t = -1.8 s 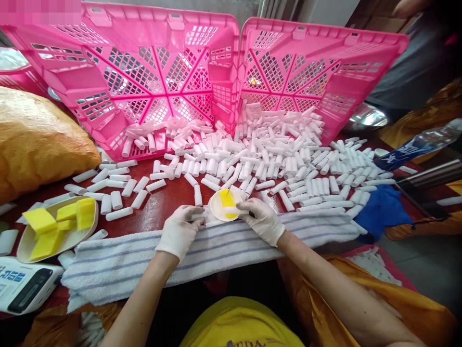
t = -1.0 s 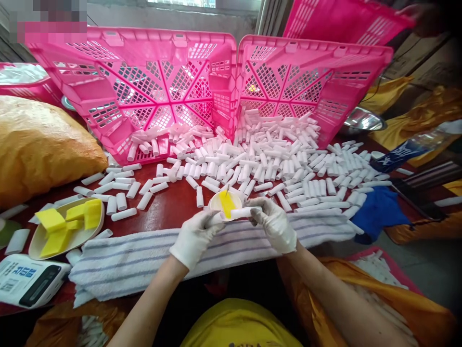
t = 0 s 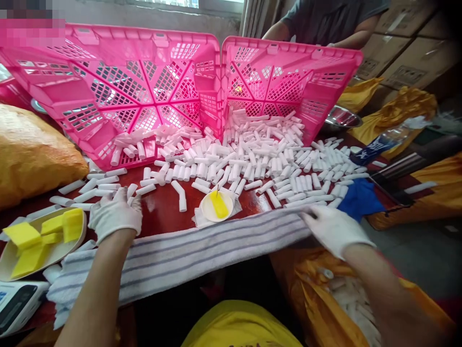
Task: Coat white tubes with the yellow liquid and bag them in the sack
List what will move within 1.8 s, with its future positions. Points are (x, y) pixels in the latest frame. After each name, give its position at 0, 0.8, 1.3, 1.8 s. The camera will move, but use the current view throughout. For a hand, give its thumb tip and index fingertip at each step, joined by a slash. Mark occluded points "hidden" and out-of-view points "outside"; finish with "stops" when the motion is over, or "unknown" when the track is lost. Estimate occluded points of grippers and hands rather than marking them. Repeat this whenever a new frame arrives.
white tube: hidden (225, 196) (225, 201) (228, 209)
right hand: (307, 219)/(313, 225) (230, 198)/(226, 195) (234, 203)/(229, 196) (231, 213)/(228, 206)

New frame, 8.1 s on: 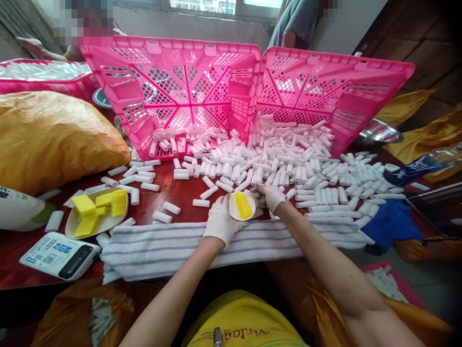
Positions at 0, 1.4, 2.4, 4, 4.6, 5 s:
white tube: hidden hidden hidden hidden (290, 190) (251, 202)
white tube cap: (201, 203) (201, 203) (201, 203) (201, 203) (209, 214) (206, 213)
left hand: (247, 223)/(231, 195) (247, 223)/(231, 194) (248, 223)/(231, 194) (245, 218)/(231, 195) (207, 214)/(207, 205) (206, 218)/(203, 211)

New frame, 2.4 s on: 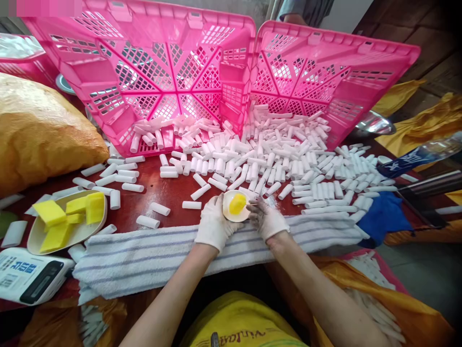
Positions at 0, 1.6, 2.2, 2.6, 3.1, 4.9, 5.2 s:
white tube: hidden hidden (287, 187) (246, 202) (247, 207) hidden hidden
white tube cap: (191, 205) (191, 205) (199, 223) (196, 219) (201, 214) hidden hidden
white tube cap: (160, 209) (160, 209) (160, 209) (160, 209) (160, 209) (160, 209) (175, 209)
left hand: (243, 223)/(224, 193) (240, 219)/(224, 193) (198, 218)/(199, 206) (197, 220)/(194, 212) (200, 214)/(197, 209) (215, 221)/(218, 213) unknown
right hand: (259, 193)/(254, 198) (248, 188)/(246, 181) (282, 191)/(277, 185) (252, 204)/(249, 200) (253, 210)/(250, 202) unknown

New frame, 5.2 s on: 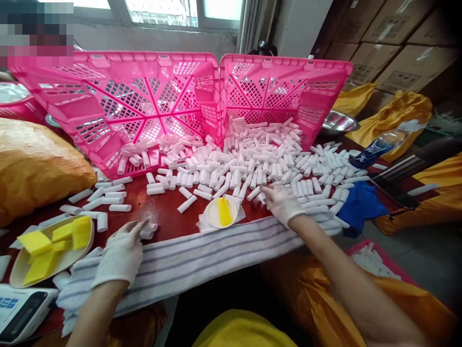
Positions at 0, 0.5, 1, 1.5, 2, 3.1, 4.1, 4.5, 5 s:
white tube: (263, 197) (254, 195) (229, 209) (229, 218) (235, 227) hidden hidden hidden hidden
white tube cap: (157, 226) (179, 220) (187, 222) (189, 221) (195, 227) hidden hidden hidden hidden
white tube: hidden hidden hidden hidden hidden hidden (227, 205) (227, 213) (229, 218)
white tube cap: hidden hidden (174, 204) (174, 204) (174, 204) (176, 210) (188, 215) (195, 215) (195, 221)
right hand: (268, 200)/(263, 192) (256, 198)/(253, 193) (235, 212)/(229, 205) (235, 219)/(231, 213) (239, 225)/(239, 222) (314, 210)/(310, 209) (231, 204)/(230, 202) (233, 215)/(230, 209) (234, 220)/(231, 219)

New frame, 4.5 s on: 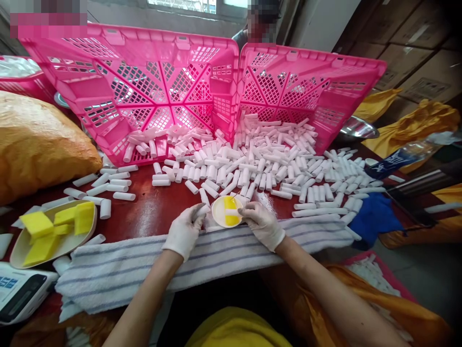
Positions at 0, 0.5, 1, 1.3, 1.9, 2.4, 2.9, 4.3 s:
white tube: (235, 212) (236, 218) (238, 228) (241, 255) hidden hidden hidden hidden
white tube cap: (202, 211) (202, 218) (219, 237) (235, 261) hidden hidden hidden hidden
white tube: hidden hidden hidden hidden (306, 207) (259, 203) (237, 207) (235, 229)
white tube cap: hidden hidden (193, 189) (193, 189) (193, 189) (194, 203) (189, 211) (212, 241)
left hand: (204, 215)/(203, 204) (206, 220)/(205, 211) (226, 238)/(223, 226) (229, 235)/(231, 254) (183, 194)/(188, 183) (193, 204)/(194, 192) (192, 211)/(193, 203) (222, 235)/(214, 225)
right hand: (241, 214)/(237, 208) (241, 221)/(238, 218) (248, 215)/(244, 217) (240, 242)/(245, 253) (312, 213)/(309, 210) (263, 205)/(260, 198) (242, 208)/(237, 202) (245, 223)/(244, 220)

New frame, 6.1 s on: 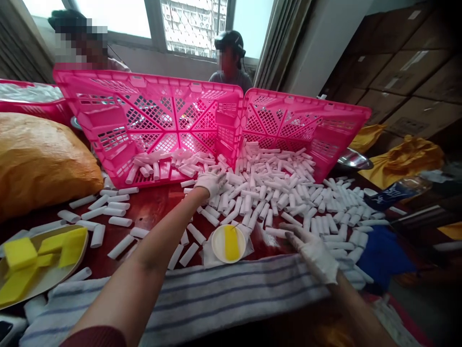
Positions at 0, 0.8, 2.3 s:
white tube: (276, 233) (236, 241) hidden
left hand: (228, 179)/(226, 173) (173, 252)/(170, 249) unknown
right hand: (286, 231)/(280, 227) (246, 245)/(242, 236) unknown

